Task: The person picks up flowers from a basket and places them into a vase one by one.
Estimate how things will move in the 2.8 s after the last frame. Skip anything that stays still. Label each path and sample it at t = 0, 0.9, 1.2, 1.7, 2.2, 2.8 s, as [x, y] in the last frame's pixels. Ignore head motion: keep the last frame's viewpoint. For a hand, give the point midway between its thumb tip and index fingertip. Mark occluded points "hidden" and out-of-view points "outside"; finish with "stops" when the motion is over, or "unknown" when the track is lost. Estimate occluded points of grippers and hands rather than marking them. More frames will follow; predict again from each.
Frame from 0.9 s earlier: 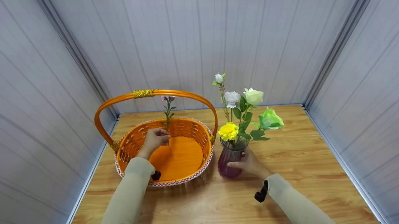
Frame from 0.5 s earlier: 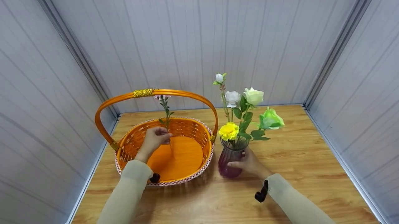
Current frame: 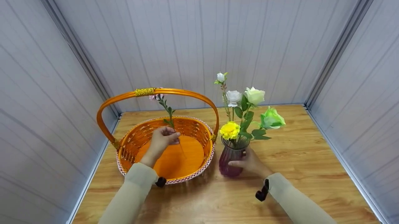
pink carnation with green stem: [171, 118] [168, 124] [170, 127] [175, 122] [184, 113] [200, 110]
left hand: [176, 132] [187, 137] [192, 139] [195, 136] [203, 127] [215, 124]

